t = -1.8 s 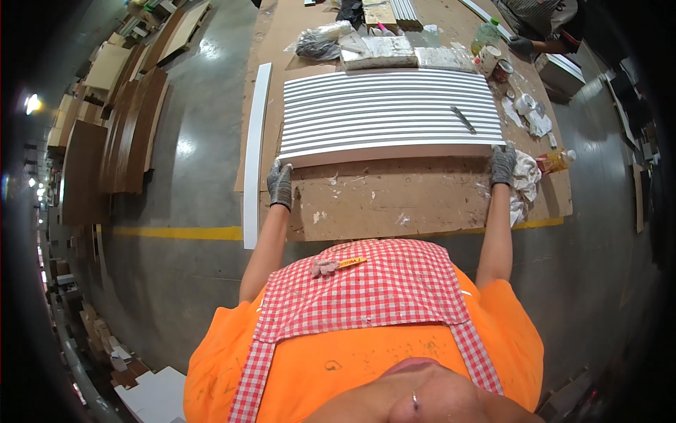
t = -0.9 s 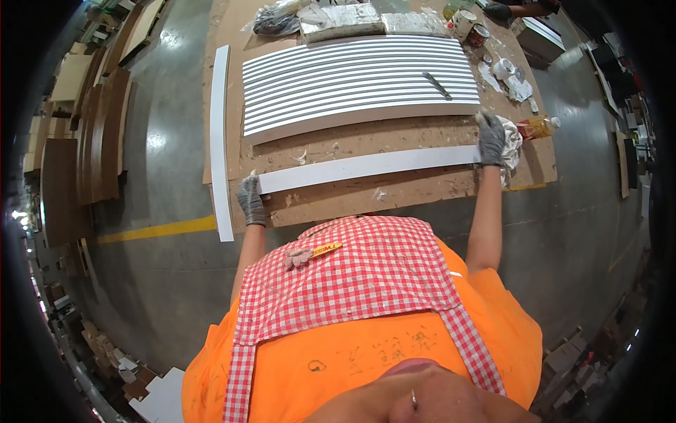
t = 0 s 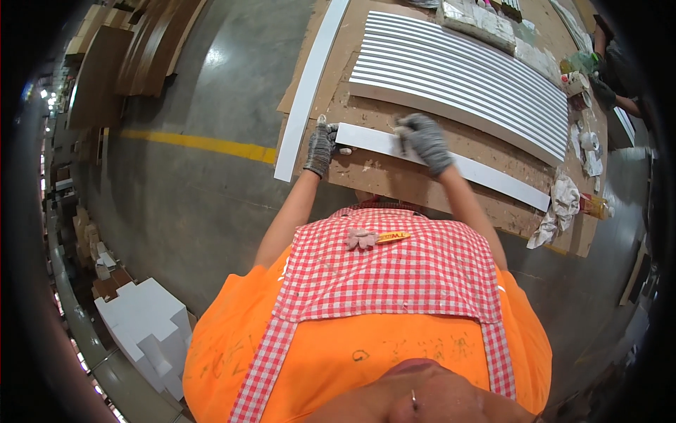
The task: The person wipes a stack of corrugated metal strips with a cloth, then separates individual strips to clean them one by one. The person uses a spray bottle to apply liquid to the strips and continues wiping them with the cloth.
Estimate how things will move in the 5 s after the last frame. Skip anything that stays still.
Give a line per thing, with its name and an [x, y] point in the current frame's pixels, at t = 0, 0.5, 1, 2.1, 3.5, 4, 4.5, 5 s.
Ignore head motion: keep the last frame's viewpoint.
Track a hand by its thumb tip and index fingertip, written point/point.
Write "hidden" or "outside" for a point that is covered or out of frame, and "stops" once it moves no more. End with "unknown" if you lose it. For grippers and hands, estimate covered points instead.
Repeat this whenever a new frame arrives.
long white strip: [456, 165] [452, 163] [452, 163] [450, 165] [448, 158] [429, 152] [431, 155] [435, 157]
thin metal blade: [402, 143] [356, 132] [352, 130] hidden [535, 197] [499, 176] [504, 180] hidden
left hand: [320, 117]/[344, 127] [317, 114]/[350, 127] [317, 114]/[351, 128] [338, 124]/[340, 135] [310, 100]/[312, 109] [297, 95]/[295, 108] [299, 105]/[296, 118] [300, 103]/[301, 113]
right hand: [399, 129]/[400, 122] [356, 132]/[354, 125] [353, 130]/[354, 125] [447, 167]/[447, 158] [535, 204]/[536, 198] [500, 186]/[500, 172] [505, 188]/[506, 178] [541, 202]/[544, 200]

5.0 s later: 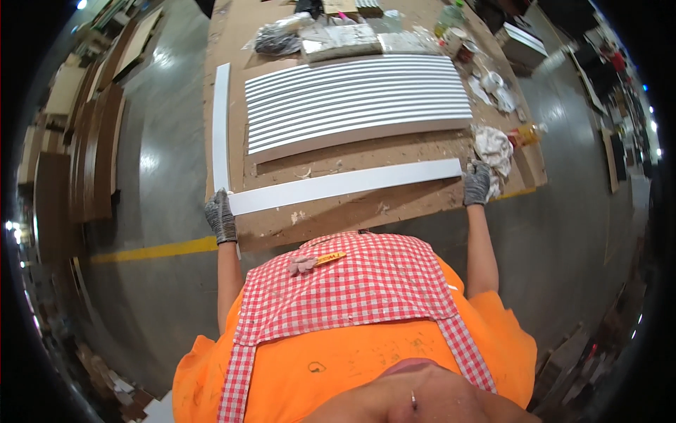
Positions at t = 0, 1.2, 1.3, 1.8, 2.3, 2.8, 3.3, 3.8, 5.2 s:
long white strip: [349, 183] [356, 195] [359, 191] [361, 176] [362, 177] [381, 176] [369, 181] stops
white wiping cloth: [493, 153] [493, 153] [493, 153] [492, 144] [445, 166] [356, 173] [489, 163] [406, 168] [271, 205]
left hand: [220, 190]/[225, 197] [229, 209]/[238, 213] [229, 202]/[239, 206] [226, 183]/[235, 185] [243, 181]/[251, 186] [248, 189]/[259, 192] [248, 187]/[263, 189] [237, 183]/[269, 189] [247, 182]/[268, 189]
right hand: [471, 164]/[474, 161] [419, 55]/[425, 48] [466, 94]/[489, 89] [491, 147]/[500, 146] [433, 167]/[445, 163] [354, 185]/[356, 175] [487, 157]/[494, 154] [405, 174]/[407, 163] [273, 215]/[276, 202]

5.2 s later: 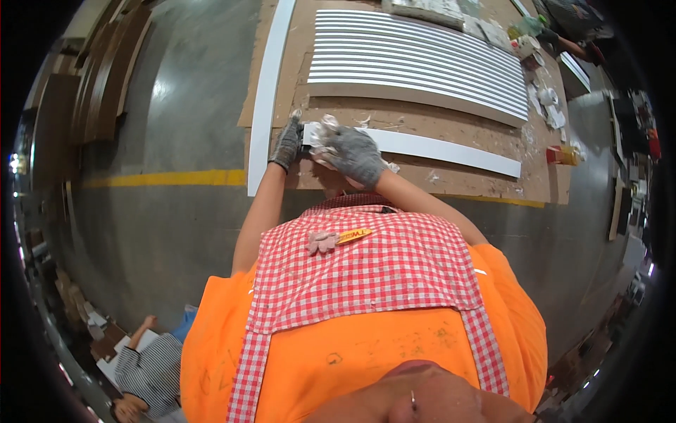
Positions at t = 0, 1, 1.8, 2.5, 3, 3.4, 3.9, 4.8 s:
white wiping cloth: [324, 141] [319, 124] [453, 141] [510, 182] [522, 186] [493, 156] [355, 143] [401, 138]
left hand: [295, 112]/[315, 125] [299, 107]/[320, 112] [296, 118]/[301, 124] [295, 107]/[305, 112] [286, 111]/[302, 113] [289, 115]/[321, 113] stops
right hand: [325, 152]/[329, 139] [314, 137]/[324, 127] [442, 150]/[453, 147] [516, 165]/[516, 165] [535, 175]/[533, 174] [490, 154]/[491, 148] [368, 162]/[365, 148] [393, 145]/[399, 132]

